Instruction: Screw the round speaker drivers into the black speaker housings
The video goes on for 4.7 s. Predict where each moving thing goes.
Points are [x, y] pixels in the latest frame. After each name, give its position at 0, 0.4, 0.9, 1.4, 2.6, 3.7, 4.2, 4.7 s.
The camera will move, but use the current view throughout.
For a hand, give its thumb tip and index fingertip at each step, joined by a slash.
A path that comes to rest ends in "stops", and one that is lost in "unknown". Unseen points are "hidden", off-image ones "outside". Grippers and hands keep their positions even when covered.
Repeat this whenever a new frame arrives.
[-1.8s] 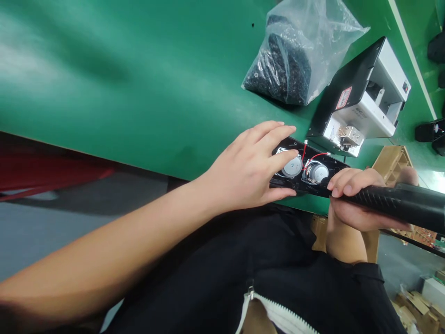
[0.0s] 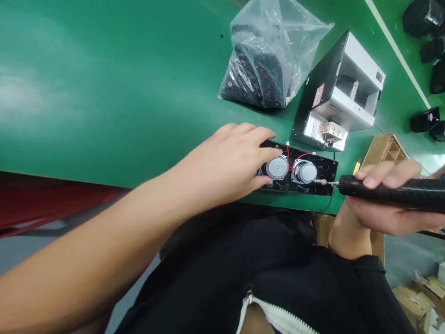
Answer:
black electric screwdriver: [400, 193] [400, 184] [426, 127] [431, 117] [408, 123] [390, 122] [364, 131] [348, 135]
left hand: [265, 174]/[277, 159] [261, 173]/[269, 165] [264, 172]/[272, 159] [268, 175]/[275, 160] stops
right hand: outside outside outside/[396, 75] outside [418, 149]/[378, 97] [402, 151]/[356, 95] [369, 164]/[322, 115] [337, 172]/[299, 124]

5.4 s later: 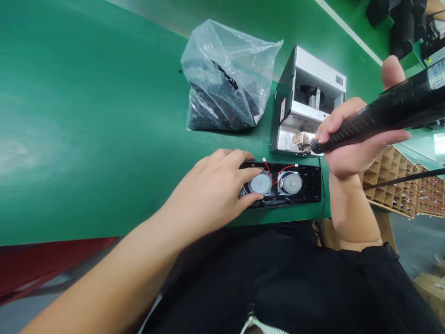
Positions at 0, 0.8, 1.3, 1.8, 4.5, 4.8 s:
black electric screwdriver: [389, 111] [367, 224] [371, 221] [361, 218] [371, 214] [397, 128]
black speaker housing with two drivers: [277, 184] [269, 187] [269, 187] [269, 187] [269, 187] [286, 189]
left hand: [255, 190]/[260, 175] [274, 202]/[276, 198] [273, 214]/[270, 217] [281, 229]/[291, 204] [258, 212]/[234, 154] [267, 207]/[255, 156]

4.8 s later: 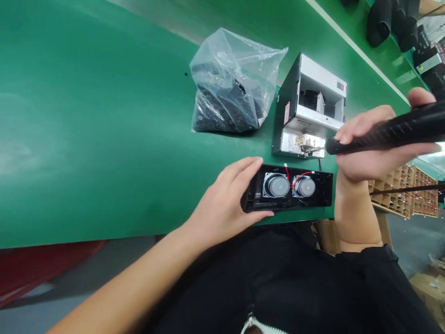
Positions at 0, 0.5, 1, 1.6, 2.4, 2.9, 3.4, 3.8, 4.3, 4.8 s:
black electric screwdriver: [396, 131] [380, 120] [368, 174] [337, 157] [335, 164] [339, 170] [330, 162] [324, 157] [392, 119] [388, 123]
black speaker housing with two drivers: [289, 188] [294, 187] [292, 186] [286, 189] [286, 190] [286, 189] [284, 188] [288, 187] [297, 188] [298, 190]
left hand: [269, 207]/[259, 157] [277, 208]/[262, 158] [279, 211]/[262, 155] [281, 215]/[264, 156] [282, 216]/[264, 156] [281, 216]/[266, 155] [283, 215]/[268, 154] [281, 213]/[267, 155] [280, 212]/[267, 156] [282, 215]/[266, 155]
right hand: [442, 152]/[413, 101] [395, 140]/[386, 64] outside/[369, 146] [363, 206]/[317, 120] [342, 198]/[325, 129] [337, 210]/[315, 147] unknown

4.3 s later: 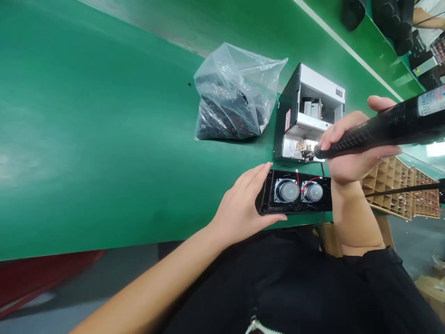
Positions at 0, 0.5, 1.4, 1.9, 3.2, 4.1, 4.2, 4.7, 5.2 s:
black electric screwdriver: [389, 126] [386, 130] [380, 215] [355, 215] [340, 212] [358, 167] [359, 165] [333, 171] hidden
black speaker housing with two drivers: [299, 192] [300, 194] [300, 193] [294, 192] [292, 194] hidden outside outside outside
left hand: [282, 216]/[269, 161] [285, 220]/[268, 161] [286, 210]/[284, 215] [280, 219]/[271, 162] [280, 217]/[284, 162] unknown
right hand: [405, 140]/[373, 102] [421, 139]/[388, 97] outside/[435, 177] [383, 259]/[339, 179] [340, 232]/[316, 175] [374, 170]/[350, 151] [367, 171]/[348, 152] [309, 185]/[311, 184] unknown

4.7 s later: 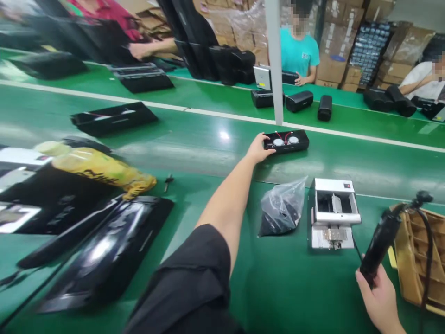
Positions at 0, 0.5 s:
left hand: [277, 142]/[272, 135] [248, 159]/[231, 144]

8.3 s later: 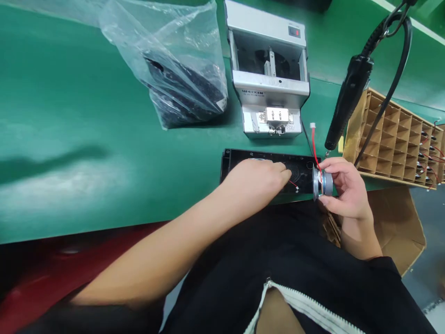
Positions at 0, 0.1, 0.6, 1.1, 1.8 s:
round silver speaker driver: hidden hidden [253, 166] [256, 168] [260, 172]
round silver speaker driver: [323, 183] [317, 178] [319, 167] [293, 172] [287, 175]
left hand: [273, 178]/[280, 183] [272, 176]/[278, 182] [284, 179]/[282, 187] unknown
right hand: [318, 198]/[322, 173] [312, 192]/[319, 168] [313, 179]/[321, 159] [299, 182]/[289, 172] [295, 181]/[283, 173]

